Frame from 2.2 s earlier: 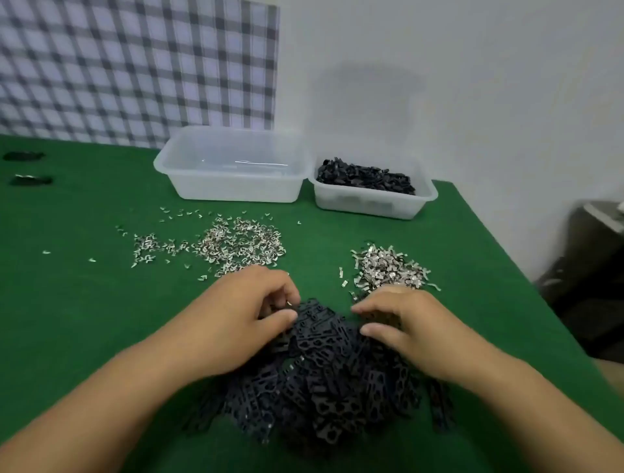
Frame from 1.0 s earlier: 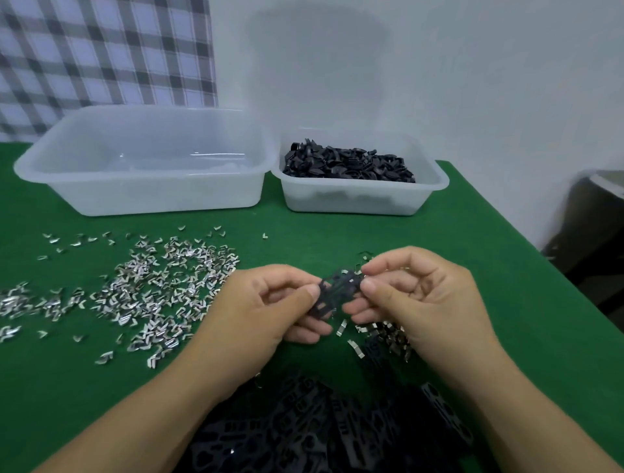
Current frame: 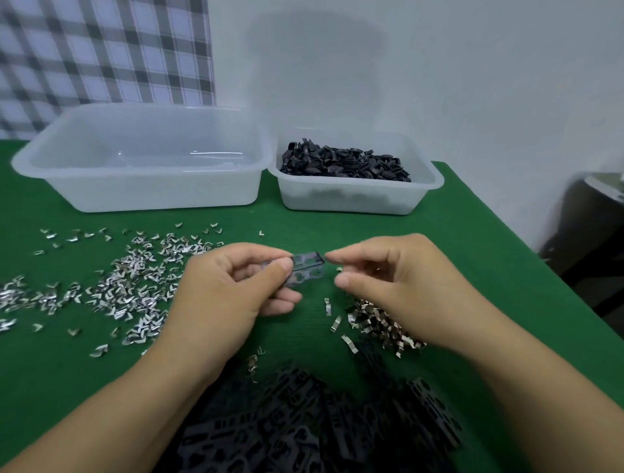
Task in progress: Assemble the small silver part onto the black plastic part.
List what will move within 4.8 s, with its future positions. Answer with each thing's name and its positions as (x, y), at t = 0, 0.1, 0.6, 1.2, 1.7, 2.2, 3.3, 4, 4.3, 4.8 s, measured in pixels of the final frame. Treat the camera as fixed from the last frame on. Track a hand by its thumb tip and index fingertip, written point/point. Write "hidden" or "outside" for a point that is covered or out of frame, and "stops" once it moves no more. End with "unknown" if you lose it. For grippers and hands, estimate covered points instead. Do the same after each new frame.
black slotted plastic frame: (297, 269) (291, 269) (297, 282) (303, 304) (317, 313) (314, 319) (323, 298) (323, 309) stops
small flat silver strip: (335, 323) (335, 323) (335, 296) (316, 288) (320, 291) (323, 293) (332, 285) (321, 301) stops
left hand: (293, 264)/(297, 261) (287, 264)/(285, 254) (293, 277)/(304, 271) (315, 289)/(314, 293) (329, 300)/(329, 291) (324, 305)/(326, 299) (314, 306)/(305, 289) (319, 314)/(320, 304) (318, 313)/(317, 312) (321, 313)/(322, 307)
right hand: (332, 282)/(320, 263) (338, 301)/(327, 292) (337, 295)/(334, 302) (319, 301)/(313, 291) (335, 271)/(331, 273) (323, 298)/(320, 293) (337, 289)/(337, 286) (335, 303)/(335, 307) (335, 302)/(336, 308) (328, 299)/(327, 300)

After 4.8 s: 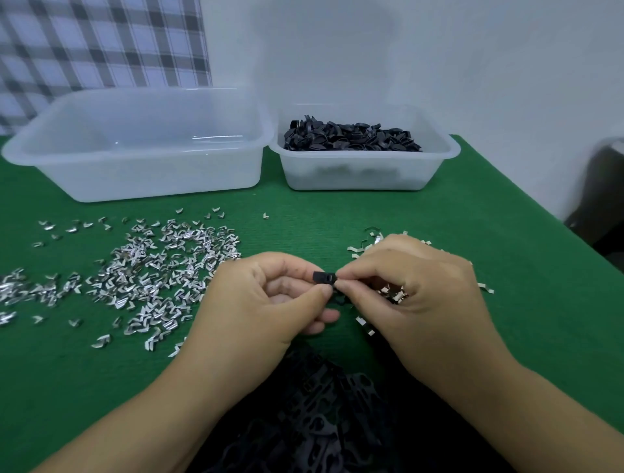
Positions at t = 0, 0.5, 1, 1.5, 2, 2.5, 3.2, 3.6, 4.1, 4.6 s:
black slotted plastic frame: (335, 288) (333, 284) (327, 277) (328, 280) (341, 302) (334, 297) (333, 279) (334, 281) (333, 283) (339, 274)
small flat silver strip: (331, 278) (325, 277) (320, 268) (321, 271) hidden hidden (326, 271) (327, 272) (326, 275) hidden
small flat silver strip: (365, 326) (365, 326) (365, 326) (354, 300) (343, 274) (336, 275) (346, 271) (345, 272) (339, 276) hidden
left hand: (333, 293)/(333, 285) (329, 292)/(325, 288) (319, 280)/(320, 267) (317, 281)/(324, 265) (340, 283)/(346, 282) (324, 274)/(336, 284) (322, 282)/(332, 267) (323, 283)/(333, 270) (321, 284)/(334, 273) (323, 283)/(346, 259)
right hand: (340, 277)/(338, 278) (333, 285)/(331, 283) (356, 275)/(358, 276) (354, 324)/(367, 333) (351, 284)/(345, 283) (345, 278)/(340, 276) (360, 269)/(355, 266) (358, 273)/(352, 271) (342, 284)/(342, 281) (352, 272)/(352, 276)

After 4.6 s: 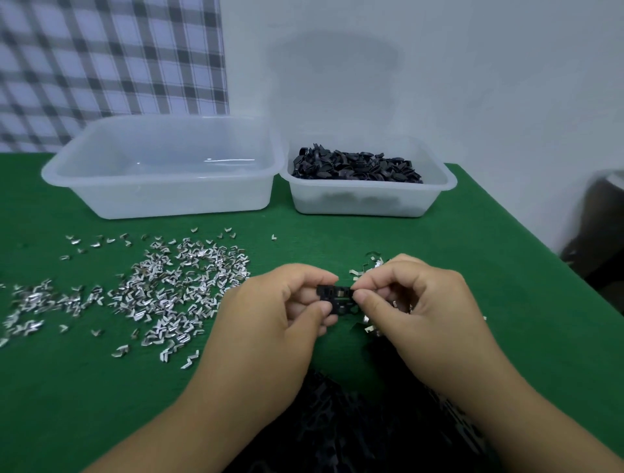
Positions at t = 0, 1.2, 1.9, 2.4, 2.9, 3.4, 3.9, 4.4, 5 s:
black slotted plastic frame: (340, 298) (230, 272) (272, 293) (281, 299) (278, 301) (276, 302) (281, 301) (252, 277) (272, 291)
small flat silver strip: hidden (223, 265) (267, 285) hidden hidden hidden hidden hidden (266, 282)
small flat silver strip: hidden (232, 261) (276, 285) hidden hidden hidden hidden hidden (276, 284)
tiny bent silver clip: hidden hidden (289, 283) (283, 286) (277, 292) (276, 297) hidden hidden hidden
tiny bent silver clip: hidden hidden (274, 357) (274, 357) (274, 357) (274, 357) (274, 357) (274, 357) (294, 287)
left hand: (325, 305)/(347, 285) (220, 277)/(221, 258) (264, 299)/(257, 288) (269, 304)/(268, 303) (273, 304)/(266, 306) (273, 305)/(273, 306) (273, 301)/(276, 301) (235, 277)/(229, 278) (259, 290)/(260, 283)
right hand: (352, 296)/(352, 301) (265, 305)/(259, 308) (296, 289)/(279, 279) (288, 284)/(281, 276) (279, 295)/(278, 293) (277, 298)/(276, 295) (279, 298)/(272, 293) (271, 356)/(251, 348) (298, 288)/(293, 283)

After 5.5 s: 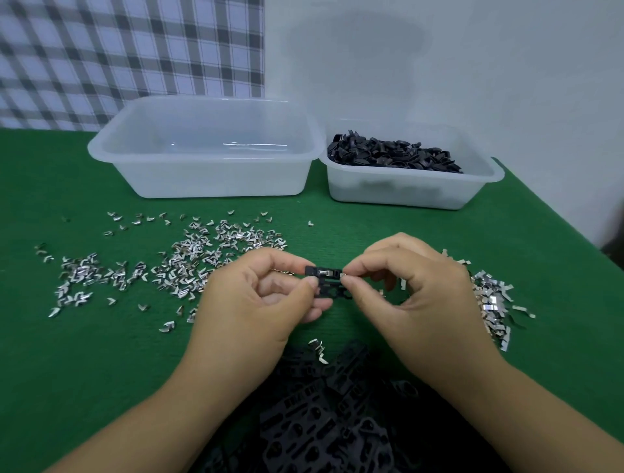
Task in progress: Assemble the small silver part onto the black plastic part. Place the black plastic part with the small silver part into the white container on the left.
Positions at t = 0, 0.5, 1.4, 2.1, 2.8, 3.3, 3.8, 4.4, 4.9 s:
large white plastic tub: (208, 148) (208, 148) (208, 148) (208, 148) (208, 148) (208, 148) (208, 148) (208, 148) (208, 135)
black slotted plastic frame: (331, 282) (333, 285) (343, 295) (337, 290) (322, 277) (326, 280) (328, 284) (321, 215) hidden
small flat silver strip: hidden hidden (336, 285) (331, 283) (315, 267) (317, 270) (317, 275) (313, 208) hidden
small flat silver strip: hidden hidden (349, 286) (346, 283) (328, 266) (330, 270) (331, 275) (330, 207) hidden
small black plastic cap: hidden hidden hidden hidden hidden (354, 273) (346, 278) (353, 212) hidden
left hand: (317, 282)/(321, 277) (320, 286)/(325, 280) (323, 298)/(330, 282) (322, 303)/(328, 297) (307, 274)/(309, 275) (309, 275)/(313, 269) (306, 277)/(319, 274) (306, 213)/(317, 202) (311, 139)/(275, 169)
right hand: (347, 277)/(345, 275) (342, 280)/(342, 277) (373, 169)/(355, 172) (389, 151)/(385, 148) (363, 271)/(361, 251) (360, 285)/(352, 261) (347, 282)/(337, 273) (365, 250)/(355, 234) (360, 255)/(351, 240)

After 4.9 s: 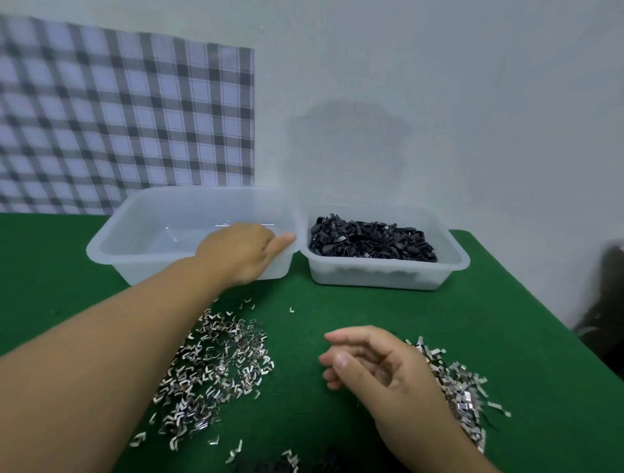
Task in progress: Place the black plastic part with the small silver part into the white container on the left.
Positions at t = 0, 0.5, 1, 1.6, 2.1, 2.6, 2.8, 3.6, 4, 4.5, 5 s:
large white plastic tub: (197, 234) (195, 251) (195, 260) stops
black slotted plastic frame: hidden hidden hidden (333, 465) (324, 381) (321, 366) (323, 371) (335, 401) (339, 392) (335, 382) (343, 376)
small flat silver strip: (358, 398) (358, 398) (358, 398) (358, 398) (358, 398) (358, 398) (358, 398) (347, 382) (344, 366) (339, 374) (342, 367)
left hand: (291, 234)/(258, 259) (278, 288)/(250, 290) (325, 406)/(332, 374) outside/(355, 442) (326, 369)/(300, 361) (322, 361)/(317, 350) (326, 363)/(324, 360) (344, 381)/(350, 383) (334, 373)/(343, 369) (327, 371)/(324, 350) (332, 374)/(335, 364)
right hand: (329, 362)/(321, 346) (330, 362)/(322, 358) (365, 369)/(357, 372) (384, 389)/(373, 389) (360, 369)/(347, 363) (361, 381)/(352, 372) (351, 390)/(335, 379) (348, 384)/(342, 386) (358, 371)/(354, 369) (350, 375)/(347, 374) (355, 368)/(353, 367)

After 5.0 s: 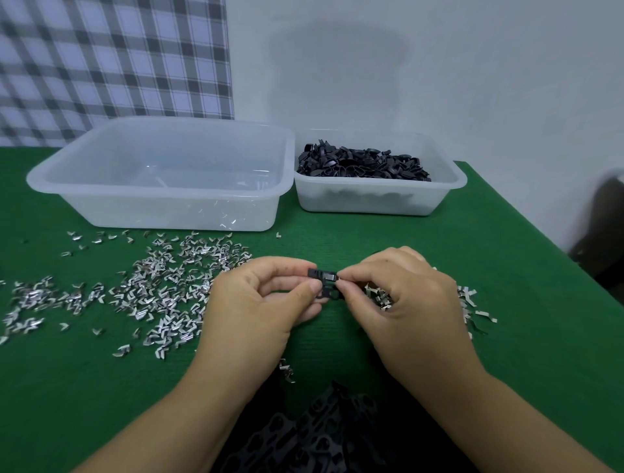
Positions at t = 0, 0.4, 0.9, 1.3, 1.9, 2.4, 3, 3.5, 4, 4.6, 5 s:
small flat silver strip: (330, 277) (330, 278) (329, 278) (331, 281) (331, 279) (331, 283) (327, 280) (324, 277) (322, 278) (317, 276) (319, 284)
left hand: (320, 285)/(322, 271) (321, 285)/(323, 274) (319, 285)/(321, 274) (324, 288)/(332, 277) (324, 286)/(327, 278) (327, 293)/(333, 281) (328, 296)/(333, 282) (316, 287)/(320, 263) (315, 287)/(323, 269) (309, 286)/(319, 268) (307, 290)/(333, 274)
right hand: (343, 278)/(341, 276) (345, 276)/(344, 275) (343, 276)/(341, 277) (334, 284)/(337, 282) (344, 278)/(343, 278) (337, 285)/(335, 281) (337, 276)/(332, 280) (377, 275)/(371, 275) (364, 280)/(349, 281) (370, 270)/(365, 281) (350, 277)/(346, 278)

